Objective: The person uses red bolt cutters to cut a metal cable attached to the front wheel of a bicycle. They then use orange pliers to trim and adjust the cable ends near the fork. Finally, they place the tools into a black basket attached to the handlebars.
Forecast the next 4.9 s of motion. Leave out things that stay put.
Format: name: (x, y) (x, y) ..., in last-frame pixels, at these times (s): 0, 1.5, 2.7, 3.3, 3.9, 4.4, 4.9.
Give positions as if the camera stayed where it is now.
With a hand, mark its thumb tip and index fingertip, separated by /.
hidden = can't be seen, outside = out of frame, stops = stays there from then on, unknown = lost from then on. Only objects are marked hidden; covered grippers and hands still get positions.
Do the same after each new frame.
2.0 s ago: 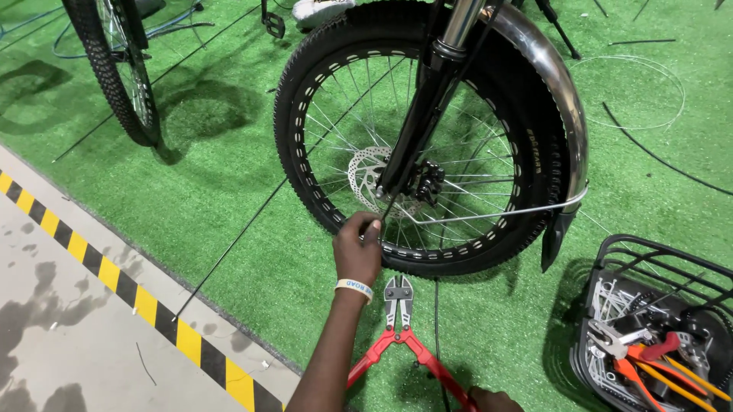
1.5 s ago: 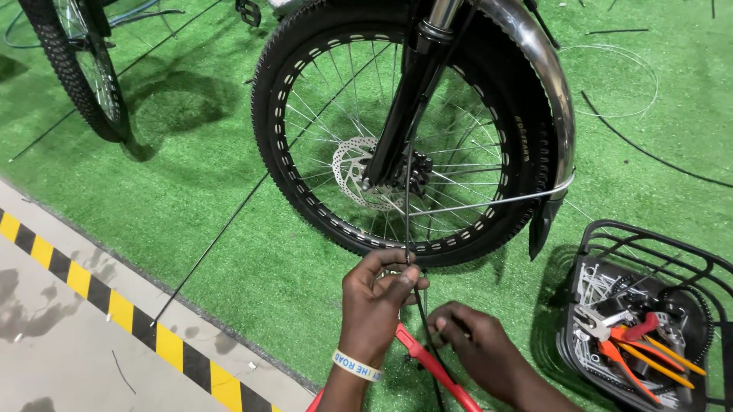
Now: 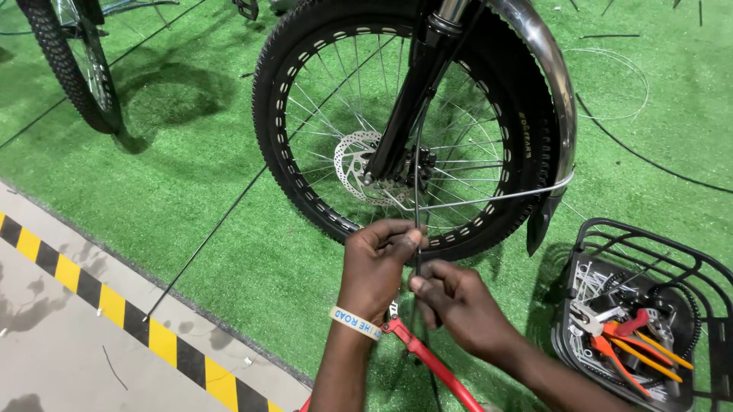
orange pliers: (607, 336) (607, 336) (607, 336) (607, 336) (609, 336) (602, 343) (640, 314)
black bicycle brake cable: (417, 206) (388, 198) hidden hidden hidden hidden hidden
short black cable housing piece: (420, 309) (469, 339) (525, 319) (522, 304) (509, 306) (468, 298) (468, 298)
left hand: (421, 237)/(422, 226) (387, 228)/(397, 218) (511, 326)/(519, 327) (517, 336)/(529, 331) (537, 341)/(504, 300) (511, 332)/(502, 318) (516, 329)/(510, 317)
right hand: (416, 279)/(418, 294) (449, 298)/(434, 320) (564, 301)/(561, 302) (638, 306)/(640, 304) (599, 358)/(620, 356) (611, 367)/(616, 352) (656, 316)/(658, 310)

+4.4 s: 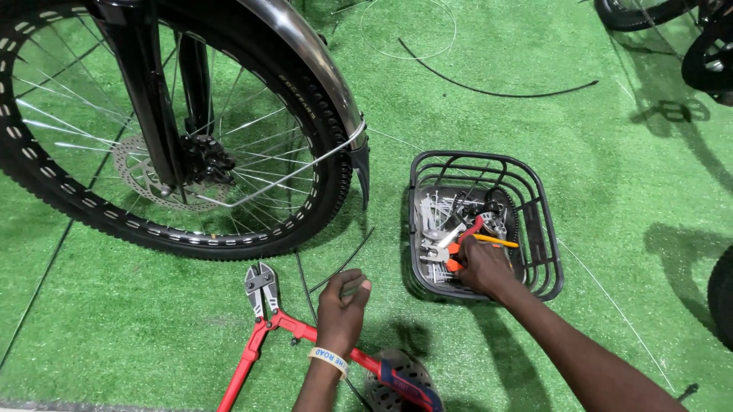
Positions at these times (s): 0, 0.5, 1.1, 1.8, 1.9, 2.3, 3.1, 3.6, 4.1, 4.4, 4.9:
orange pliers: (456, 257) (464, 226) (331, 247) (244, 264) (238, 266) (260, 312) (280, 249) (247, 236) (245, 250) (268, 242) (266, 211)
black bicycle brake cable: hidden hidden hidden (176, 190) (195, 186) (201, 178) (177, 207) (148, 199) (124, 200) (133, 193) (143, 195)
left hand: (368, 284)/(362, 274) (365, 282)/(362, 272) (299, 263)/(315, 274) (173, 206)/(173, 190) (193, 203)/(191, 192) (223, 195)/(229, 180) (175, 188)/(160, 150) (136, 191)/(167, 168) (99, 197)/(145, 179) (102, 179)/(149, 183) (108, 191)/(164, 200)
right hand: (464, 275)/(465, 261) (468, 224)/(473, 218) (327, 273)/(322, 256) (229, 277)/(227, 275) (228, 281)/(224, 276) (253, 321)/(243, 314) (266, 270)/(250, 243) (231, 263)/(236, 269) (226, 270)/(217, 270) (255, 257)/(256, 272) (249, 230)/(259, 257)

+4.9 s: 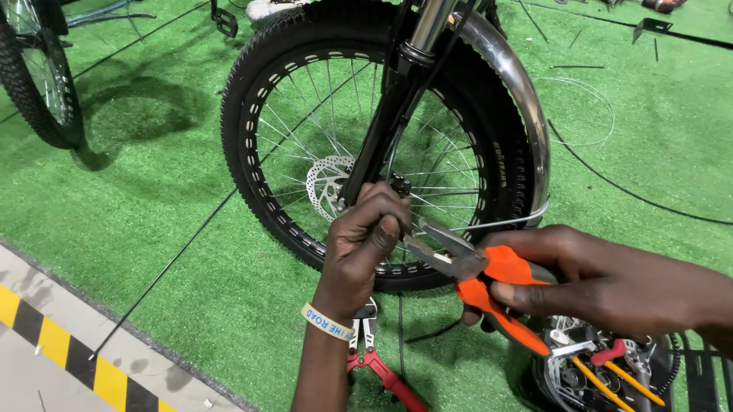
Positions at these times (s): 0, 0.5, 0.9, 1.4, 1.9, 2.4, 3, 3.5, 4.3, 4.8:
orange pliers: (489, 277) (485, 272) (480, 273) (473, 277) (463, 284) (490, 260) (477, 274) (449, 336) (419, 328) (417, 327)
black bicycle brake cable: (405, 229) (402, 234) (398, 231) (396, 232) (393, 235) (400, 242) (399, 235) (417, 234) (420, 220) (418, 220)
left hand: (394, 220)/(409, 236) (392, 223)/(405, 239) (389, 223)/(403, 239) (387, 223)/(399, 239) (384, 225)/(399, 242) (399, 232)/(410, 247) (394, 230)/(406, 245) (409, 226)/(423, 235) (418, 236)/(434, 244) (414, 240)/(427, 242)
right hand: (485, 295)/(468, 319) (480, 289)/(465, 310) (478, 289)/(480, 304) (470, 292)/(472, 309) (460, 300)/(445, 316) (490, 282)/(501, 294) (478, 293)/(461, 298) (454, 353)/(419, 340) (426, 352)/(386, 335) (426, 355)/(383, 336)

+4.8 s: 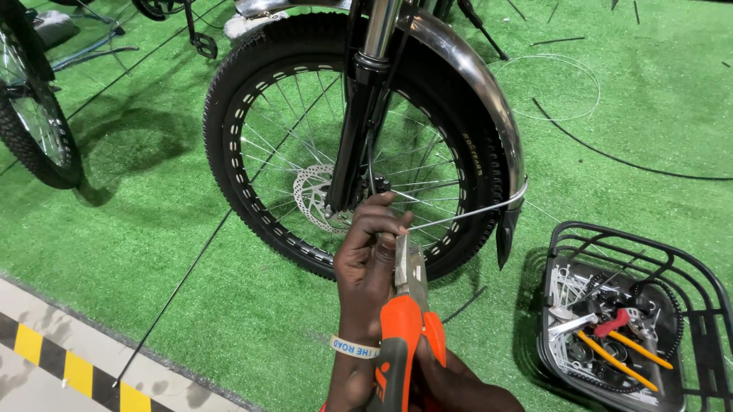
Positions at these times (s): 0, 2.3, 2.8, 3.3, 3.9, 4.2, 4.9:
orange pliers: (411, 318) hidden hidden (412, 334) (415, 336) (437, 348) (447, 351)
black bicycle brake cable: (392, 217) (393, 234) (394, 234) (394, 233) (399, 236) (383, 216) (357, 216)
left hand: (389, 237)/(404, 237) (382, 236)/(399, 244) (382, 238)/(399, 244) (387, 242)/(401, 243) (393, 242)/(406, 244) (399, 246)/(408, 250) (388, 260)/(359, 225)

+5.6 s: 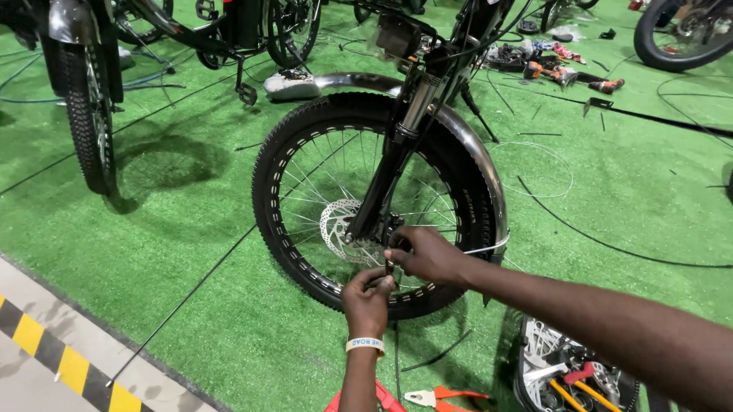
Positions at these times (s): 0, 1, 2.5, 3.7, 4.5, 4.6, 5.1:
black bicycle brake cable: (388, 257) (395, 206) (400, 194) (400, 203) (398, 212) (400, 212) (393, 203)
left hand: (392, 279)/(389, 268) (402, 252)/(387, 221) (420, 243)/(389, 203) (415, 249)/(385, 216) (404, 258)/(387, 227) (404, 262)/(395, 241) (376, 378)/(345, 360)
right hand: (388, 260)/(390, 256) (389, 188)/(401, 186) (396, 187)/(403, 181) (397, 198)/(404, 197) (401, 218)/(404, 206) (408, 229)/(410, 210) outside

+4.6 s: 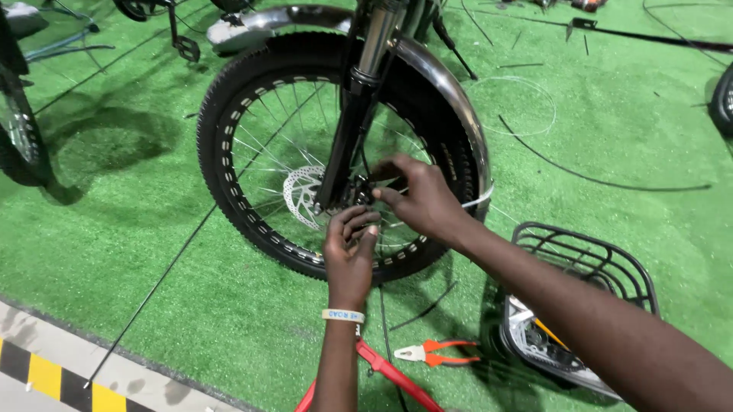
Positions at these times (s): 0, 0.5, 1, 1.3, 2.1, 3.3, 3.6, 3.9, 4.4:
red bolt cutters: (361, 349) (355, 357) (367, 361) (393, 354) (470, 327) (597, 294) stops
black basket of tools and parts: (578, 307) (578, 307) (578, 307) (578, 307) (578, 307) (569, 315) (588, 324) (666, 393) hidden
left hand: (374, 229)/(362, 207) (362, 342)/(329, 329) (368, 359)/(342, 368) (401, 348)/(374, 357) (433, 323)/(422, 326) (503, 302)/(481, 293) (517, 299)/(504, 303) (558, 343)/(539, 367) unknown
right hand: (374, 192)/(374, 170) (410, 407)/(418, 394) (411, 389)/(418, 408) (417, 394)/(422, 406) (424, 394)/(418, 376) (644, 327)/(651, 341) (681, 347)/(678, 367) outside unknown

